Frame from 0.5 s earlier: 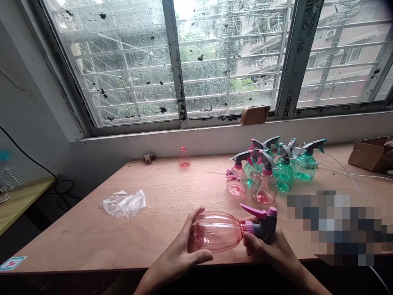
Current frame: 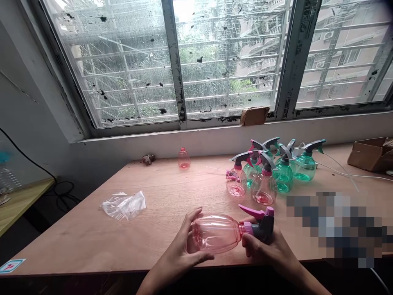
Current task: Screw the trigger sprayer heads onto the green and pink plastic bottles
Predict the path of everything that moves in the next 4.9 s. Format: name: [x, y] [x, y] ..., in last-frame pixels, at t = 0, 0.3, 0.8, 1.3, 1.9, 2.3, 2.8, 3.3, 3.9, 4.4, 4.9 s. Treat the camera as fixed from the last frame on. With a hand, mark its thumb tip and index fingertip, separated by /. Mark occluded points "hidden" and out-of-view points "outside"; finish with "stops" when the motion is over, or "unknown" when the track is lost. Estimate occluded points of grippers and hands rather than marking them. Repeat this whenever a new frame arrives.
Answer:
left hand: [213, 255]/[203, 210] [199, 231]/[199, 206] [211, 257]/[200, 209] [211, 257]/[203, 211] [208, 248]/[203, 211] [202, 235]/[203, 210] [211, 260]/[202, 210] [215, 272]/[202, 210] [212, 261]/[203, 211] [205, 243]/[204, 211] [212, 263]/[204, 210]
right hand: [242, 233]/[241, 228] [242, 233]/[241, 229] [243, 232]/[242, 228] [243, 228]/[243, 228] [243, 232]/[242, 229] [244, 228]/[243, 229] [244, 224]/[245, 227] [243, 229]/[244, 235] stops

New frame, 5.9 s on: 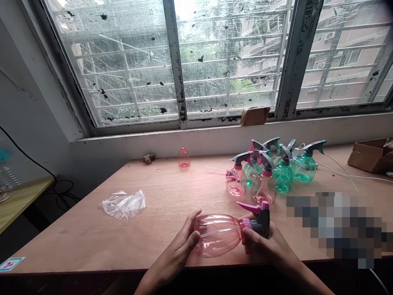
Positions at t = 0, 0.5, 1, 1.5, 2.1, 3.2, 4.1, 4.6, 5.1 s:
pink plastic bottle: [217, 235] [218, 234] [219, 234] [217, 228] [217, 235] [225, 228] [229, 234] [240, 234] [245, 197]
grey and pink trigger sprayer head: [260, 221] [259, 221] [261, 221] [262, 223] [262, 230] [254, 207] [259, 209] [261, 200] [246, 168]
left hand: [200, 233]/[202, 211] [209, 255]/[204, 213] [204, 242]/[206, 214] [200, 234]/[201, 209] [198, 244]/[200, 209] [220, 246]/[216, 215] [227, 264]/[219, 217] [247, 274]/[230, 221] [256, 216]/[238, 196]
right hand: [243, 228]/[242, 227] [243, 226]/[245, 234] [245, 226]/[246, 230] [245, 230]/[246, 239] [248, 236]/[247, 229] [246, 204]/[261, 226] [258, 204]/[251, 221] [259, 235]/[260, 211] [252, 215]/[258, 193]

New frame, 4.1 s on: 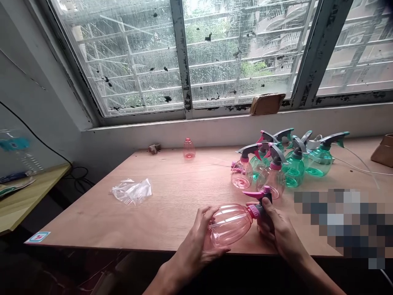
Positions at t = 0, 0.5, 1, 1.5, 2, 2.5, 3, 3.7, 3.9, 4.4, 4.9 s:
pink plastic bottle: [230, 225] [241, 226] [250, 189] [248, 183] stops
grey and pink trigger sprayer head: [263, 203] [267, 195] [252, 161] [251, 154] stops
pink plastic bottle: [189, 149] [189, 149] [189, 149] [189, 149] [189, 149] [183, 148] [180, 147] [175, 146] [178, 148] [177, 149] [184, 149]
grey and pink trigger sprayer head: [235, 166] [235, 166] [235, 166] [231, 164] [228, 163] [226, 161] [216, 159] [213, 160] [215, 157] [217, 154] [211, 154]
left hand: [227, 251]/[221, 209] [246, 262]/[232, 212] [259, 208]/[242, 188] [236, 201]/[227, 185] [190, 150]/[186, 147] [183, 152]/[180, 149] unknown
right hand: [262, 198]/[253, 214] [261, 228]/[264, 205] [255, 208]/[264, 186] [245, 214]/[247, 190] [215, 183]/[208, 169] [212, 161]/[215, 157] [198, 163]/[198, 158] [205, 158]/[208, 154] [208, 156]/[211, 152] [210, 152]/[214, 149] [203, 154]/[206, 149]

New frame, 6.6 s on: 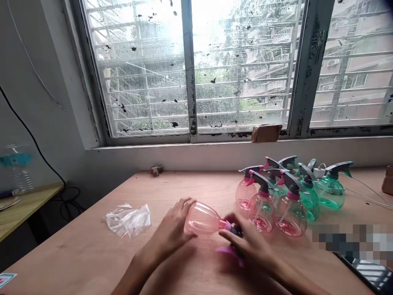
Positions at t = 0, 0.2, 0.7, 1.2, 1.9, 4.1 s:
pink plastic bottle: [203, 220] [224, 246] [221, 249] [227, 252] [229, 248] [223, 254]
grey and pink trigger sprayer head: [235, 238] [271, 271] [271, 273] [290, 290] [295, 279] [276, 273]
left hand: [192, 232]/[199, 201] [220, 263]/[203, 218] [212, 240]/[207, 226] [214, 237]/[211, 229] [221, 236]/[212, 227] [198, 252]/[204, 233]
right hand: [219, 231]/[224, 230] [251, 264]/[249, 252] [272, 260]/[256, 254] [261, 283]/[260, 254] [262, 266]/[261, 253] [251, 266]/[250, 257]

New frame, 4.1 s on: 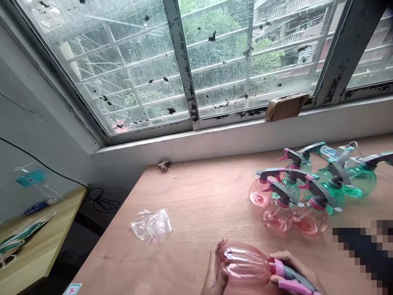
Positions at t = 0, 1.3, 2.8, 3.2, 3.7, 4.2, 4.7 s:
pink plastic bottle: [245, 265] [261, 289] [263, 285] [262, 280] [260, 268] [264, 264] [258, 261]
grey and pink trigger sprayer head: [295, 280] [311, 281] [304, 260] [308, 265] [310, 264] [318, 268] [313, 271]
left hand: [224, 272]/[224, 238] [243, 284]/[239, 261] [246, 287]/[241, 261] [246, 285]/[235, 248] [249, 281]/[244, 245] [248, 258]/[248, 241] [244, 261]/[236, 232]
right hand: [271, 274]/[269, 262] [284, 275]/[277, 268] [282, 263]/[275, 255] [287, 269]/[289, 278] [286, 261]/[285, 272] [294, 264]/[293, 271] [290, 270]/[289, 273]

